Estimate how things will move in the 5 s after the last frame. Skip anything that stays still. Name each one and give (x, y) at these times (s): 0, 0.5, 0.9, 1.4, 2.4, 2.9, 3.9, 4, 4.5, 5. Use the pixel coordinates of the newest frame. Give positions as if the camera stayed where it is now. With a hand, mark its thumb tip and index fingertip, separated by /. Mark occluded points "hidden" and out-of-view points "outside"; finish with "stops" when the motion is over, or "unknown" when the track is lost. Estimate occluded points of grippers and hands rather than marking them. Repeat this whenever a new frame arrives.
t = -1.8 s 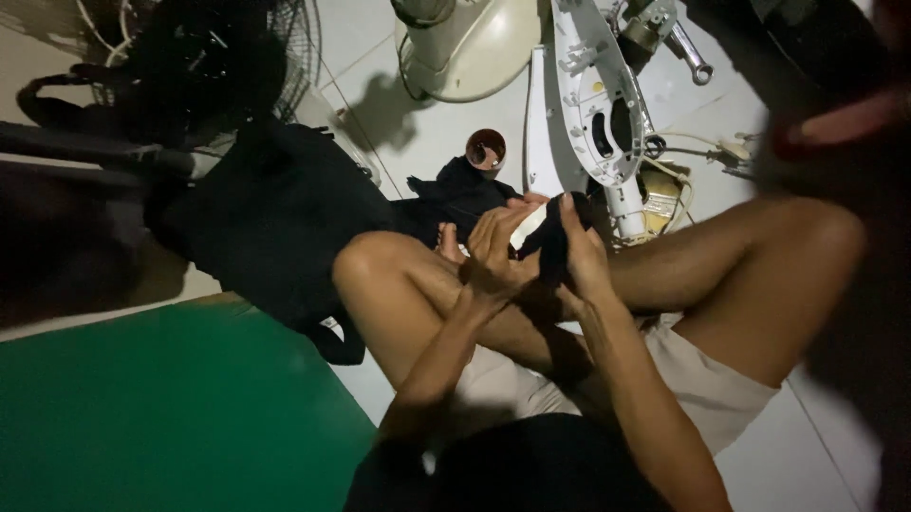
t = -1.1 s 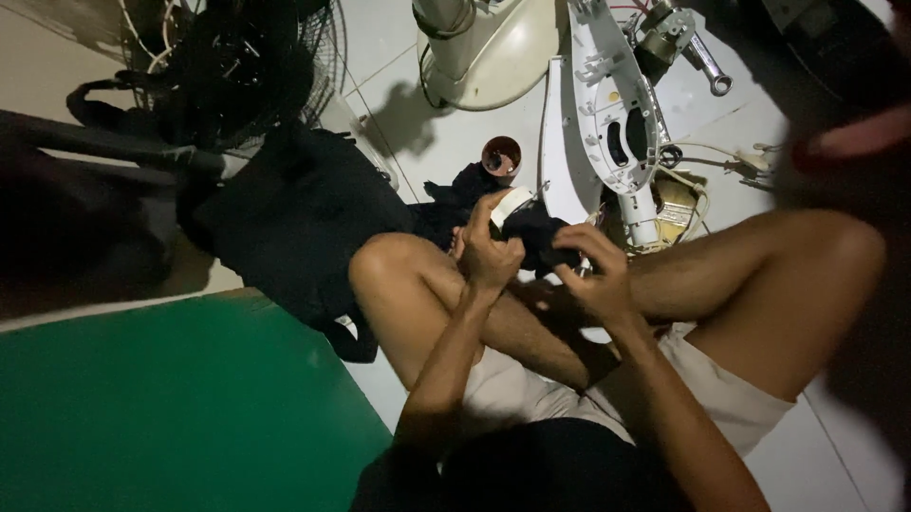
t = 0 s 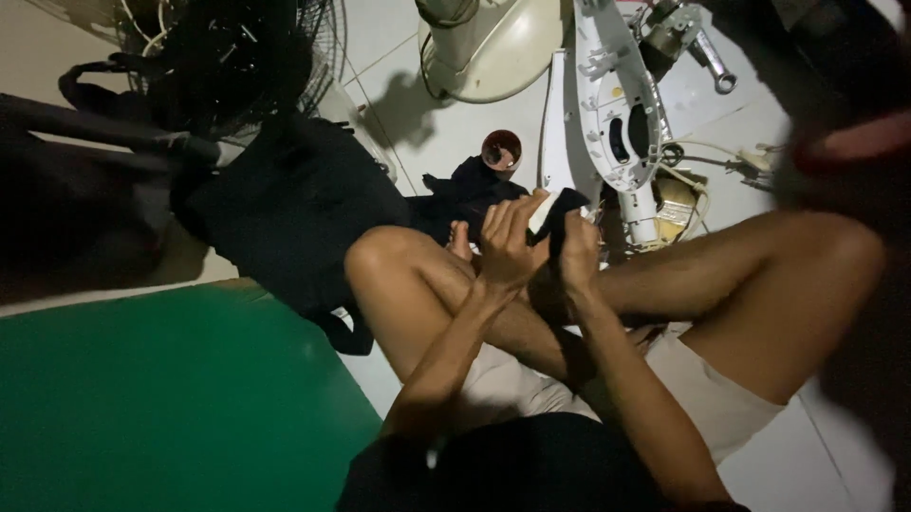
black cleaning cloth: (559, 222) (573, 219) (556, 223) (556, 225) (557, 226) (552, 236) (577, 238) (575, 238) (561, 228) (554, 242)
small white plastic fan gearbox: (541, 213) (548, 225) (533, 214) (534, 213) (533, 220) (533, 221) (538, 245) (539, 245) (521, 223) (523, 224)
left hand: (556, 210)/(549, 192) (556, 222)/(556, 201) (538, 215)/(538, 196) (533, 225)/(543, 195) (566, 232)/(539, 203) (551, 221)/(533, 203) (549, 253)/(548, 222) (551, 246)/(548, 221) (544, 226)/(522, 210) (530, 220)/(528, 220)
right hand: (585, 205)/(560, 237) (576, 200)/(564, 210) (568, 205)/(553, 206) (562, 206)/(549, 217) (568, 212)/(562, 238) (663, 201)/(551, 199) (586, 213)/(553, 213) (583, 210)/(551, 210) (547, 242)/(549, 236) (560, 240)/(566, 223)

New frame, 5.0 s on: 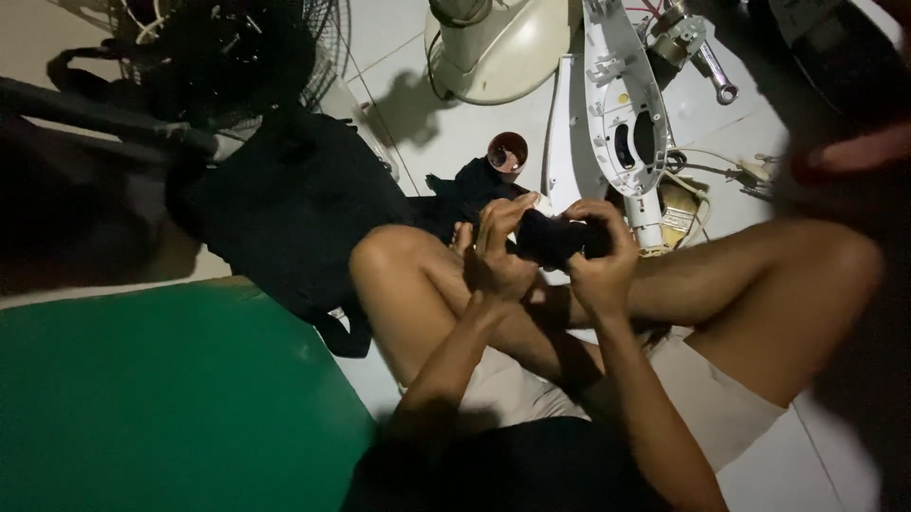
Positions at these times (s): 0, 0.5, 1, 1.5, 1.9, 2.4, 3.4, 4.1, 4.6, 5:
black cleaning cloth: (558, 238) (569, 230) (575, 237) (584, 230) (586, 233) (612, 255) (575, 233) (594, 221) (596, 218) (579, 229)
small white plastic fan gearbox: (530, 218) (532, 237) (540, 245) (551, 229) (530, 211) (544, 214) (544, 223) (516, 201) (538, 214) (548, 222)
left hand: (537, 215)/(535, 214) (540, 231)/(545, 217) (557, 266)/(551, 230) (559, 236)/(565, 212) (523, 222)/(535, 193) (552, 222)/(543, 183) (542, 216)/(548, 215) (513, 200)/(516, 190) (532, 211)/(541, 203) (562, 223)/(553, 212)
right hand: (563, 236)/(571, 219) (583, 231)/(574, 253) (565, 222)/(539, 201) (591, 212)/(561, 206) (597, 219)/(565, 196) (567, 250)/(573, 215) (579, 212)/(553, 222) (648, 230)/(647, 205) (574, 225)/(571, 209) (562, 261)/(570, 242)

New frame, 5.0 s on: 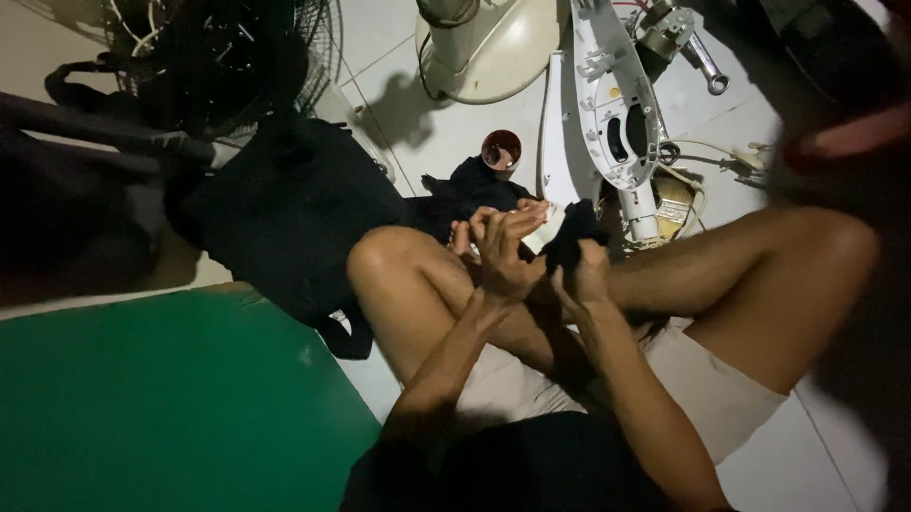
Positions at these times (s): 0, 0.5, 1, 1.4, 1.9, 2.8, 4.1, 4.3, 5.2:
black cleaning cloth: (575, 233) (569, 225) (573, 216) (567, 222) (573, 223) (568, 223) (599, 199) (603, 184) (685, 184)
small white plastic fan gearbox: (541, 228) (538, 223) (533, 219) (534, 219) (540, 223) (534, 220) (556, 240) stops
left hand: (555, 228)/(545, 217) (533, 225)/(538, 210) (538, 218)/(541, 204) (539, 217)/(542, 205) (560, 223)/(548, 214) (552, 218)/(535, 213) (542, 216)/(544, 205) (527, 212)/(536, 208) (552, 250)/(549, 207)
right hand: (560, 265)/(567, 247) (554, 200)/(551, 219) (572, 230)/(563, 222) (570, 246)/(567, 229) (571, 216)/(567, 230) (573, 234)/(573, 227) (597, 195)/(581, 186) (606, 175)/(590, 165) (887, 155)/(763, 122)

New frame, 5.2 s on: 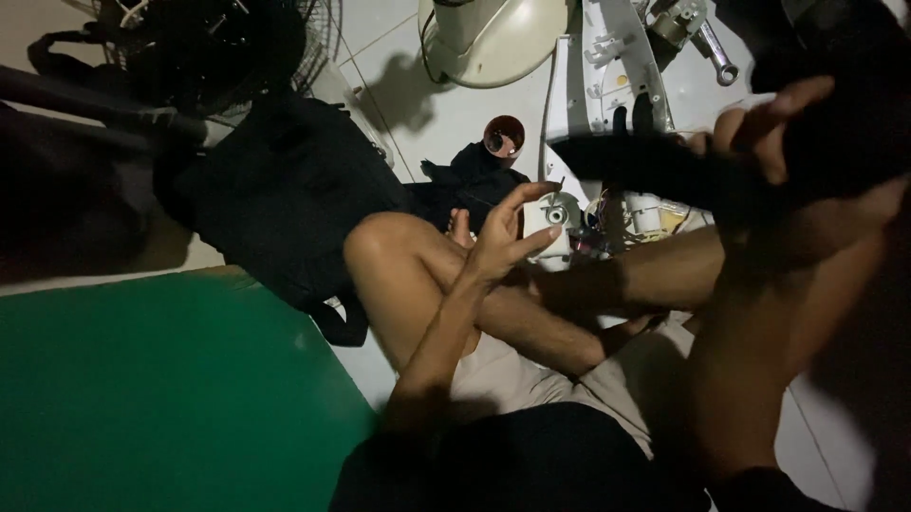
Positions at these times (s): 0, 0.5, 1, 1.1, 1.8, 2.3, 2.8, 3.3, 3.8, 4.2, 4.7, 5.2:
black cleaning cloth: (697, 171) (634, 231) (622, 219) (621, 221) (619, 214) (619, 214) (621, 214) (620, 213) (615, 212) stops
left hand: (554, 235)/(552, 191) (549, 221)/(542, 172) (560, 236)/(566, 186) (556, 236)/(563, 184) (556, 240)/(563, 190) (551, 237)/(560, 198) (560, 248)/(569, 208) (560, 236)/(560, 222) (550, 221)/(556, 202) (537, 213)/(546, 187) stops
right hand: (910, 147)/(784, 108) (630, 233)/(599, 191) (602, 229)/(586, 209) (615, 244)/(602, 229) (597, 236)/(611, 208) (608, 232)/(612, 219) (607, 228)/(615, 222) (599, 214)/(611, 196) (611, 214)/(591, 188) stops

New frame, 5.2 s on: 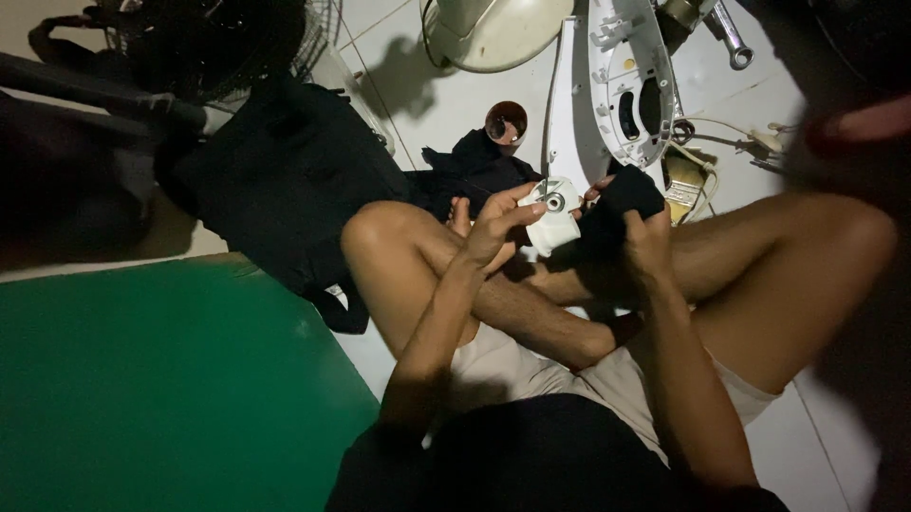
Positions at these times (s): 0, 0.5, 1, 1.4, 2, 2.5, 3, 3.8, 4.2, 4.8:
black cleaning cloth: (619, 206) (619, 207) (621, 205) (618, 215) (639, 232) (614, 205) (612, 206) (642, 195) (619, 203) (603, 202)
small white plastic fan gearbox: (551, 216) (542, 211) (541, 216) (541, 217) (547, 201) (543, 196) (555, 202) (554, 215) (564, 219) (551, 205)
left hand: (540, 204)/(555, 188) (539, 195)/(543, 191) (553, 208)/(550, 193) (547, 201)/(551, 184) (541, 194)/(543, 170) (558, 198)/(552, 182) (559, 216)/(569, 175) (568, 214)/(571, 195) (576, 227)/(572, 208) (557, 219)/(564, 182)
right hand: (614, 210)/(597, 187) (619, 215)/(602, 188) (621, 223)/(635, 205) (616, 205)/(629, 211) (622, 220)/(615, 201) (617, 215)/(622, 231) (607, 243)/(611, 239) (656, 197)/(644, 192) (629, 212)/(617, 188) (602, 236)/(599, 215)

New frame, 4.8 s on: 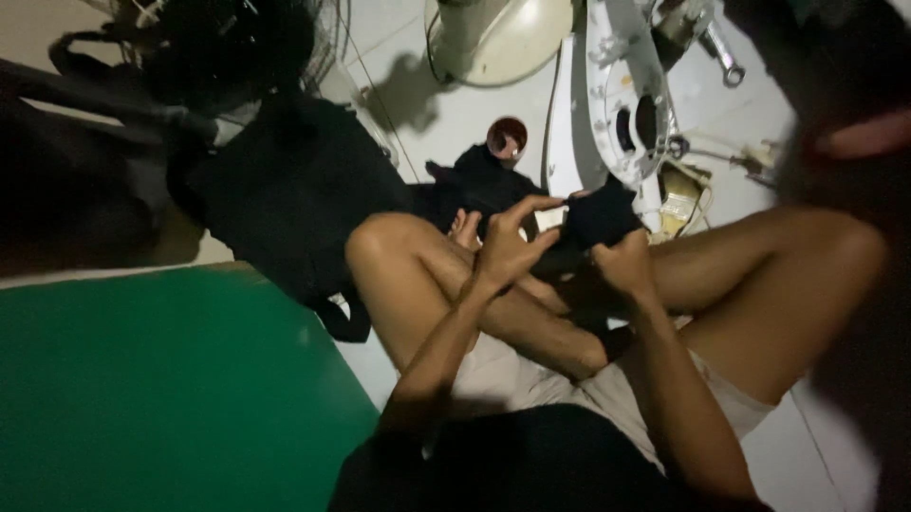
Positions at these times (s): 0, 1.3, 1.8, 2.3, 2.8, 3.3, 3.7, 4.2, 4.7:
black cleaning cloth: (599, 219) (612, 155) (615, 174) (602, 179) (598, 186) (586, 186) (596, 186) (643, 164) (612, 144)
left hand: (555, 234)/(562, 199) (519, 171)/(530, 168) (549, 196)/(544, 184) (531, 200)/(554, 192) (563, 229)/(551, 184) (556, 222)/(549, 195) (558, 221)/(543, 204) (552, 194)/(538, 168) (542, 146)/(528, 132)
right hand: (598, 252)/(596, 231) (595, 185)/(599, 162) (588, 195)/(605, 173) (589, 201)/(603, 179) (589, 215)/(599, 193) (613, 191)/(608, 196) (659, 189)/(646, 190) (717, 161)/(706, 161) (654, 175)/(659, 180)

